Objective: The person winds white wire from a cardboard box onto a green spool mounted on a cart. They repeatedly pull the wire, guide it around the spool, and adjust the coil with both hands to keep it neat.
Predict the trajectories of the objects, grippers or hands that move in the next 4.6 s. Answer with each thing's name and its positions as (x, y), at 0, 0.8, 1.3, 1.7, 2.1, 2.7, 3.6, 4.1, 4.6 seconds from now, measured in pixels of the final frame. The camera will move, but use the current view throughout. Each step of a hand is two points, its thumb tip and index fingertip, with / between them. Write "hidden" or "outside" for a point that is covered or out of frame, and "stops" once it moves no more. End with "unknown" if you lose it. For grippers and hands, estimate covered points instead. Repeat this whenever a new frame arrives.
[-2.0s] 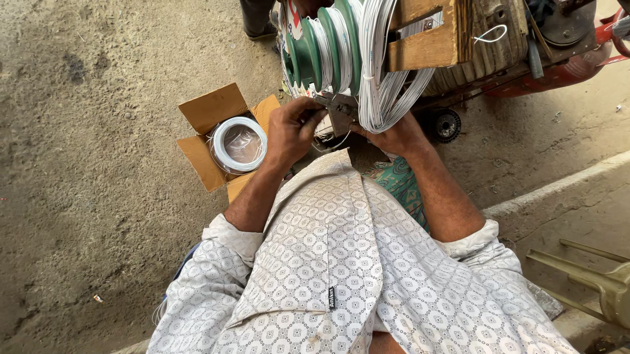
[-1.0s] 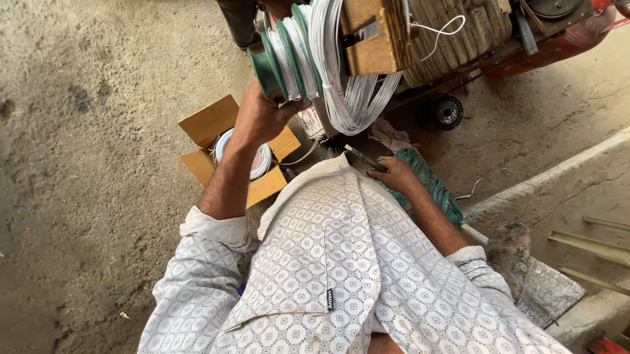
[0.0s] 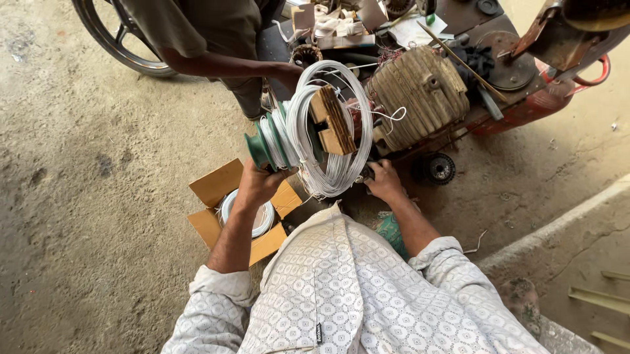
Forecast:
green stepped spool with wooden arm and white wire coils: (290, 133) (302, 144) (302, 144) (302, 144) (302, 144) (302, 139) (292, 133) stops
short piece of white tie wire: hidden (310, 240) (300, 232) (291, 224) (301, 213) (333, 218) (319, 195) (308, 206) (301, 210)
left hand: (296, 168)/(290, 157) (250, 202)/(261, 205) (262, 219)/(273, 214) (273, 213)/(284, 206) (285, 197)/(293, 190) (315, 179)/(301, 148) (319, 184)/(317, 178) (305, 171)/(302, 167) (286, 186)/(283, 180)
right hand: (356, 175)/(363, 157) (319, 208)/(323, 208) (319, 215)/(323, 205) (301, 231)/(296, 224) (313, 226)/(314, 223) (359, 199)/(358, 197) (319, 199)/(316, 193) (320, 186)/(321, 169) (310, 188)/(306, 177)

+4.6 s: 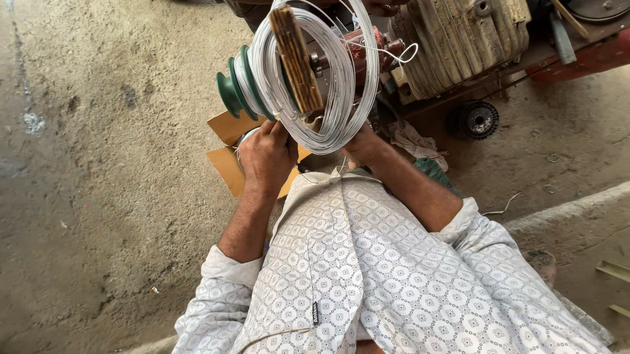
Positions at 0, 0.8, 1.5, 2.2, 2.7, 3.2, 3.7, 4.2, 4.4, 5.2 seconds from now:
short piece of white tie wire: (304, 162) (290, 169) hidden hidden hidden hidden (307, 169) (299, 168) (295, 168) hidden
left hand: (291, 134)/(287, 127) (290, 138)/(288, 133) (302, 157)/(302, 149) (317, 161)/(313, 148) (320, 160)/(302, 129) (321, 147)/(320, 121) (348, 146)/(351, 116) (342, 151)/(333, 103) (342, 151)/(335, 104) (323, 155)/(322, 119)
right hand: (319, 138)/(315, 125) (312, 127)/(311, 113) (308, 124)/(311, 101) (305, 132)/(306, 107) (326, 121)/(324, 104) (345, 111)/(350, 91) (367, 109)/(372, 88) (358, 108)/(362, 88) (359, 106)/(363, 87) (339, 111)/(341, 95)

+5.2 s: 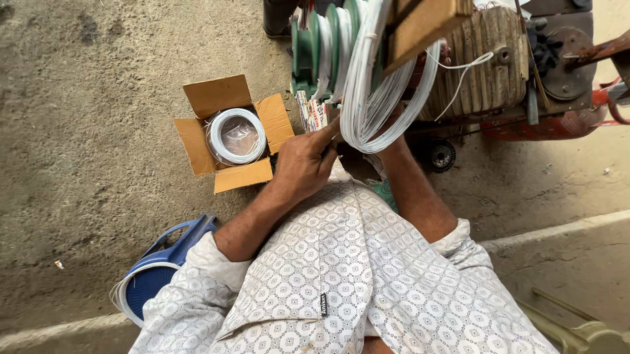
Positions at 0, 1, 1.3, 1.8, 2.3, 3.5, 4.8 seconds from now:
dark-handled pliers: hidden (393, 117) (390, 116) (389, 136) (359, 159) hidden (370, 165)
short piece of white tie wire: hidden hidden hidden hidden (338, 122) (278, 136) (329, 114)
left hand: (332, 146)/(342, 111) (323, 141)/(325, 133) (323, 141)/(323, 134) (319, 140)/(321, 134) (331, 131)/(329, 124) (332, 127)/(349, 109) (324, 114)/(329, 107)
right hand: (346, 111)/(352, 95) (377, 132)/(386, 127) (368, 139)/(382, 126) (378, 142)/(382, 145) (351, 173)/(348, 157) (377, 126)/(382, 122) (369, 171)/(366, 161)

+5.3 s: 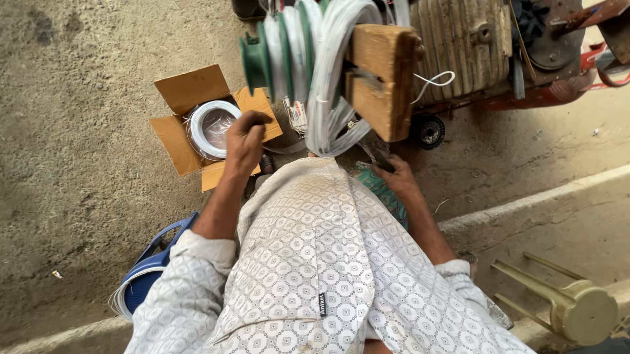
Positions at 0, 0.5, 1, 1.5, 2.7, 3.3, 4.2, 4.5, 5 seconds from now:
green stepped spool with wooden arm and white wire coils: (313, 57) (307, 54) (279, 50) (268, 46) (252, 52) (254, 52) (322, 48) (322, 48) (278, 56)
dark-handled pliers: (377, 157) (380, 114) (350, 142) (320, 149) hidden hidden hidden hidden hidden
short piece of white tie wire: (281, 148) hidden hidden hidden hidden hidden (282, 153) (287, 161) (441, 115)
left hand: (265, 123)/(273, 116) (294, 104)/(277, 60) (279, 110)/(281, 95) (280, 112)/(278, 93) (273, 106)/(272, 94) (277, 105)/(279, 95) (217, 96)/(246, 107) (245, 100)/(271, 109) (253, 105)/(229, 63)
right hand: (367, 164)/(368, 154) (367, 126)/(377, 109) (344, 134)/(346, 132) (300, 150)/(308, 122) (282, 167)/(287, 124) (282, 152)/(280, 118) (309, 165)/(310, 138) (301, 173)/(300, 167) (477, 139)/(473, 142)

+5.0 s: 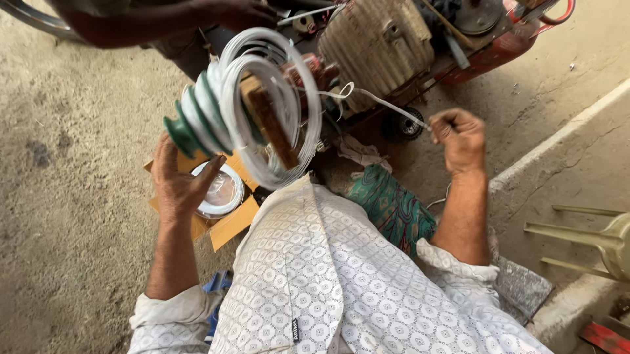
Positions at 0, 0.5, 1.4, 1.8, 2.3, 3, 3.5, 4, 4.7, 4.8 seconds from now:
green stepped spool with wooden arm and white wire coils: (228, 110) (196, 122) (209, 118) (238, 105) (250, 106) (238, 108) (222, 110) (207, 107) (245, 86) (246, 86)
dark-handled pliers: hidden (326, 125) (325, 108) (338, 123) (346, 186) hidden hidden (308, 174) (314, 165) (321, 171)
left hand: (222, 159)/(189, 131) (222, 144)/(210, 127) (254, 161)/(229, 136) (264, 150)/(251, 130) (272, 154)/(257, 135) (260, 151)/(251, 133) (268, 165)/(258, 149) (263, 165)/(248, 144) (279, 158)/(266, 139) (281, 159)/(269, 138)
right hand: (436, 118)/(434, 121) (385, 8)/(401, 0) (320, 127)/(318, 117) (322, 130)/(329, 126) (335, 190)/(330, 188) (296, 173)/(290, 150) (292, 186)/(283, 171) (299, 185)/(284, 161) (303, 172)/(300, 165) (318, 185)/(308, 158)

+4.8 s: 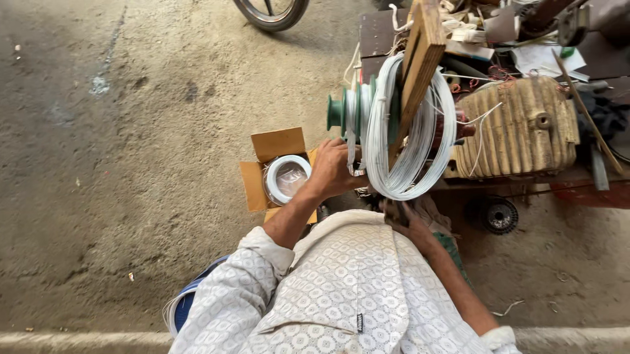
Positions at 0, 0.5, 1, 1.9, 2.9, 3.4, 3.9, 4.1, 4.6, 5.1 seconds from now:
green stepped spool with wooden arm and white wire coils: (374, 110) (335, 114) (334, 112) (349, 116) (328, 101) (315, 96) (316, 100) (316, 99) (331, 105) (338, 107)
dark-handled pliers: (396, 211) (424, 213) (435, 175) hidden (426, 167) stops
left hand: (369, 182)/(370, 159) (349, 178)/(350, 161) (352, 175)/(348, 157) (364, 190)/(360, 169) (351, 179)/(343, 159) (344, 178)/(344, 151) (346, 180)/(346, 150) (346, 178)/(344, 151) (357, 183)/(351, 154) (354, 183)/(350, 163)
right hand: (385, 222)/(389, 194) (417, 230)/(423, 230) (425, 196)/(439, 179) (380, 167)/(379, 159) (381, 151)/(376, 141) (370, 151)/(369, 145) (371, 154)/(371, 147) (369, 148)/(368, 146) (380, 152)/(377, 143) (366, 151)/(369, 141)

